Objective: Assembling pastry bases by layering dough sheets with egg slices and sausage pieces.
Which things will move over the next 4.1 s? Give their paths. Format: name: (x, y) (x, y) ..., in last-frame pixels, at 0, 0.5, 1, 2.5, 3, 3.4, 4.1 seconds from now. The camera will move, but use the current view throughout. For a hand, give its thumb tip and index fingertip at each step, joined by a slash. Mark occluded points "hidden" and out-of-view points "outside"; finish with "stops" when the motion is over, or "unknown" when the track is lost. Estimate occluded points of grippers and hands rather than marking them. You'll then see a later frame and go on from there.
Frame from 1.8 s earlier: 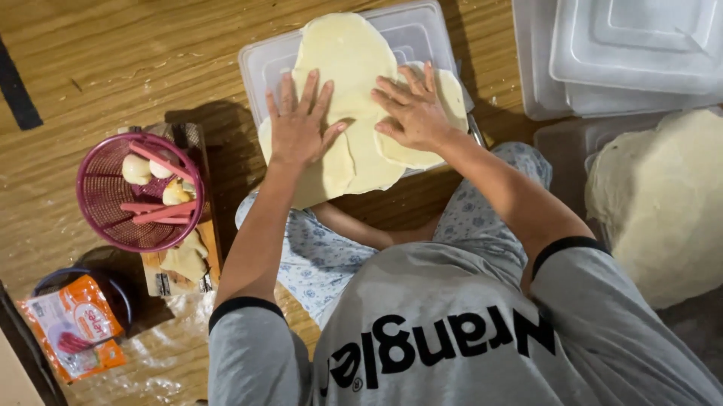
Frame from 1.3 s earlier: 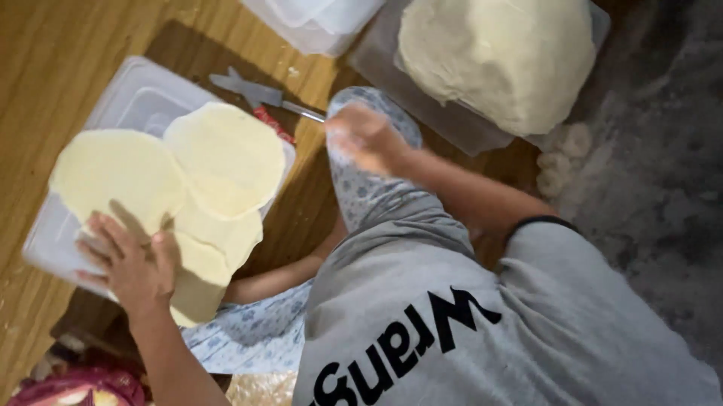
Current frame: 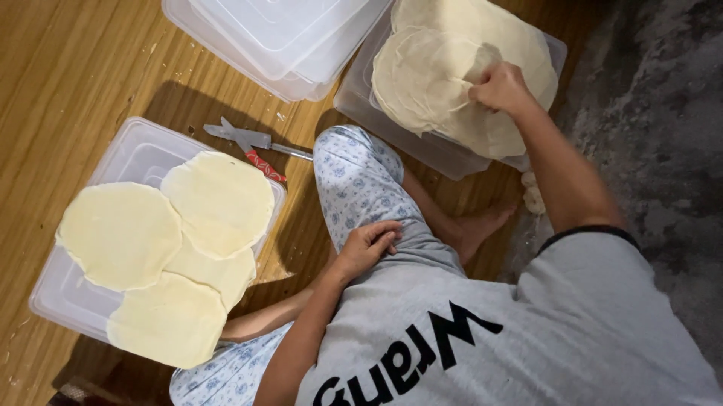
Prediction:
round dough sheet: (443, 81) (446, 82) (450, 85) (487, 42) (86, 261) (168, 340) (128, 389)
left hand: (392, 238)/(401, 227) (392, 240)/(401, 228) (392, 240)/(401, 229) (383, 193)/(382, 173) (136, 262)/(119, 254) (139, 298)/(143, 303) (141, 376)/(138, 346)
right hand: (475, 94)/(482, 97) (490, 95)/(482, 88) (479, 82)/(490, 86) outside/(515, 3) (114, 194)/(99, 194) (174, 253)/(187, 248) (183, 315)/(177, 300)

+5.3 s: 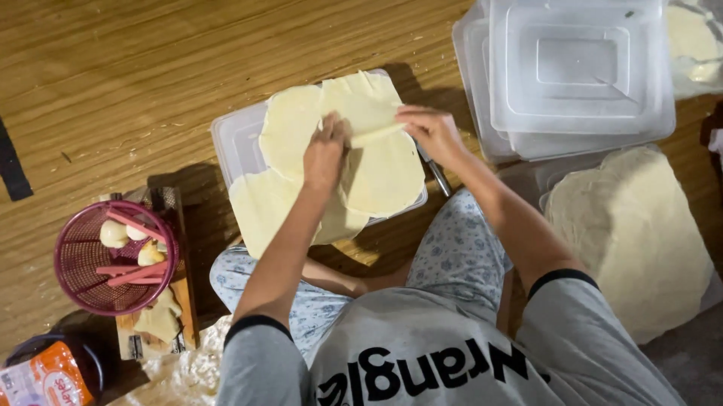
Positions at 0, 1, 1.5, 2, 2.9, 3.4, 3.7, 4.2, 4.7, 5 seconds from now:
round dough sheet: hidden (596, 229) (596, 229) (597, 224) (622, 264) (654, 311) (716, 345) (558, 227) (331, 199) (294, 186)
left hand: (337, 142)/(339, 123) (391, 165)/(358, 131) (450, 213)/(442, 179) (579, 255)/(588, 230) (628, 294)/(624, 301) (649, 349)/(652, 351) (714, 363)/(703, 362) (557, 248)/(556, 236) (300, 219)/(291, 197) (232, 202)/(227, 194)
right hand: (406, 128)/(396, 118) (590, 228)/(606, 245) (586, 229)/(602, 244) (603, 240)/(613, 245) (631, 254)/(636, 260) (694, 342)/(713, 354) outside (594, 242)/(600, 231) (350, 201)/(342, 172) (320, 172)/(299, 170)

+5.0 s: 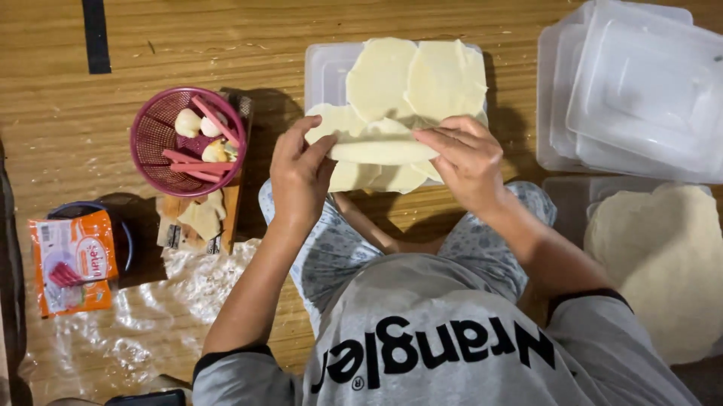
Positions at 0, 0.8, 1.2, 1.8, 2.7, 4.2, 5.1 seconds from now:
round dough sheet: (382, 151) (339, 32) (351, 82) (316, 90) stops
peeled boiled egg: (188, 123) (188, 123) (188, 123) (188, 123) (188, 123) hidden (265, 158)
left hand: (333, 147)/(335, 137) (307, 67)/(304, 55) (336, 130)/(327, 106) (340, 141)/(323, 108) (223, 229)/(216, 214) (171, 127)/(169, 130) (245, 143)/(263, 143)
right hand: (429, 142)/(413, 133) (388, 58)/(380, 47) (389, 105)/(381, 92) (391, 142)/(381, 100) (184, 124)/(171, 119) (504, 156)/(502, 151) (435, 157)/(446, 156)

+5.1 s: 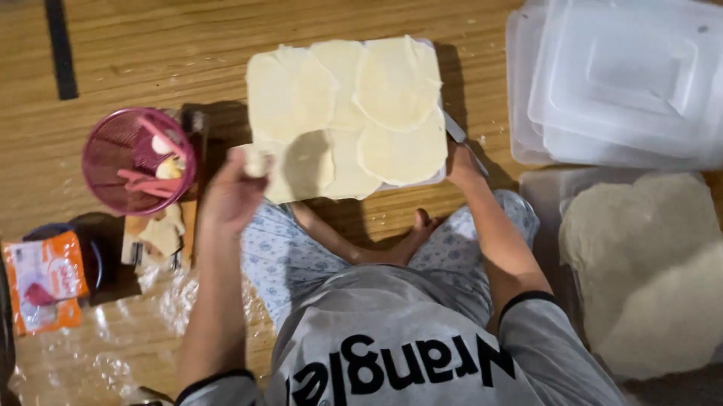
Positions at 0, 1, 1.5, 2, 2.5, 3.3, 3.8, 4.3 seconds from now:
red-handled knife: hidden hidden (317, 203) (320, 201) (383, 228) (293, 208) stops
peeled boiled egg: (255, 162) (317, 164) (300, 177) (299, 182) (287, 175) (287, 182) stops
left hand: (231, 149)/(250, 148) (283, 160)/(307, 149) (273, 181)/(289, 157) (276, 184)/(286, 161) (264, 179)/(277, 161) (278, 194)/(277, 168) stops
right hand: (432, 149)/(444, 147) (394, 187)/(389, 172) (295, 196)/(292, 189) (297, 191)/(296, 187) (378, 244)/(382, 233) (301, 214)/(293, 180) (299, 208)/(293, 177) (296, 215)/(290, 177)

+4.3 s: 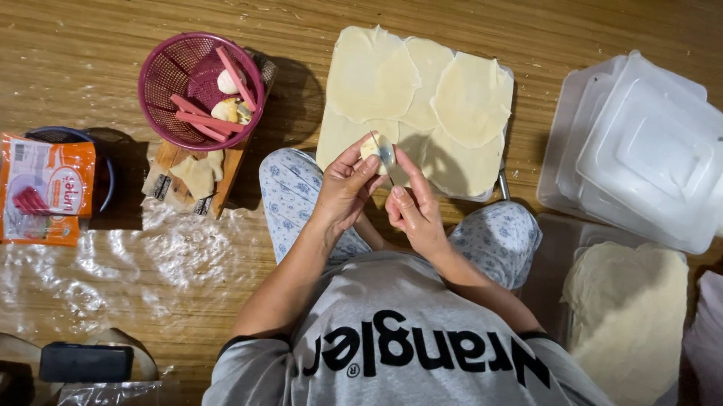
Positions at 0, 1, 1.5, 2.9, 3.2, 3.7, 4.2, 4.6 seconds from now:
red-handled knife: (391, 178) (402, 182) (403, 182) (406, 188) (406, 188) (397, 187) (410, 183) (378, 174)
peeled boiled egg: (377, 153) (389, 157) (392, 156) (406, 149) (407, 149) (390, 147) (363, 161) (364, 165)
boiled egg half: hidden hidden hidden (215, 74) (216, 79) (218, 89) stops
left hand: (375, 160)/(371, 136) (393, 177)/(381, 136) (395, 171)/(383, 132) (234, 80)/(226, 76) (225, 79)/(221, 78) (352, 123)/(357, 120) (364, 160)/(362, 143) (366, 171)/(363, 152)
right hand: (397, 185)/(399, 148) (410, 193)/(413, 155) (411, 193)/(414, 157) (413, 179)/(410, 149) (413, 176)/(407, 153) (404, 167)/(388, 183) (409, 177)/(405, 180) (382, 179)/(377, 161)

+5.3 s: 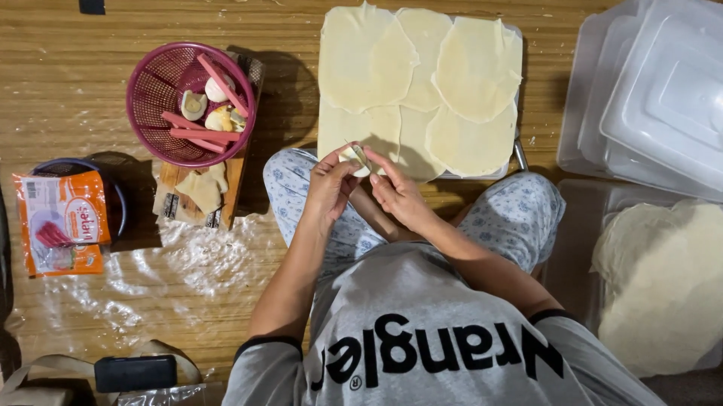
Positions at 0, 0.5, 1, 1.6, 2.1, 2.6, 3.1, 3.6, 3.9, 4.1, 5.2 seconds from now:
red-handled knife: (374, 170) (379, 155) (388, 145) (392, 144) (381, 165) (366, 167) (370, 167) (391, 129) (395, 99) (396, 92) (378, 142)
peeled boiled egg: (355, 161) (327, 157) hidden hidden (347, 152) (347, 157) (351, 157) (353, 135) (327, 97) (331, 102) (357, 127)
boiled egg slice: hidden (358, 144) (356, 145) (357, 142) hidden hidden hidden hidden (362, 158) (362, 158) hidden
boiled egg slice: hidden hidden hidden hidden hidden hidden hidden (369, 114) (364, 92) (370, 88) (366, 75)
left hand: (357, 166)/(354, 144) (335, 148)/(331, 141) (350, 148)/(355, 143) (348, 149)/(350, 145) (349, 158)/(349, 127) (351, 166)/(350, 132) (353, 165)/(354, 132) (350, 132)/(348, 113) (348, 98)/(344, 83) (352, 93)/(359, 81) (360, 137)/(363, 99)
right hand: (375, 174)/(364, 154) (377, 162)/(367, 131) (372, 154)/(371, 146) (390, 150)/(368, 138) (382, 167)/(371, 147) (370, 176)/(358, 154) (372, 178)/(363, 152) (386, 135)/(372, 110) (393, 106)/(381, 74) (391, 100)/(378, 81) (379, 147)/(372, 124)

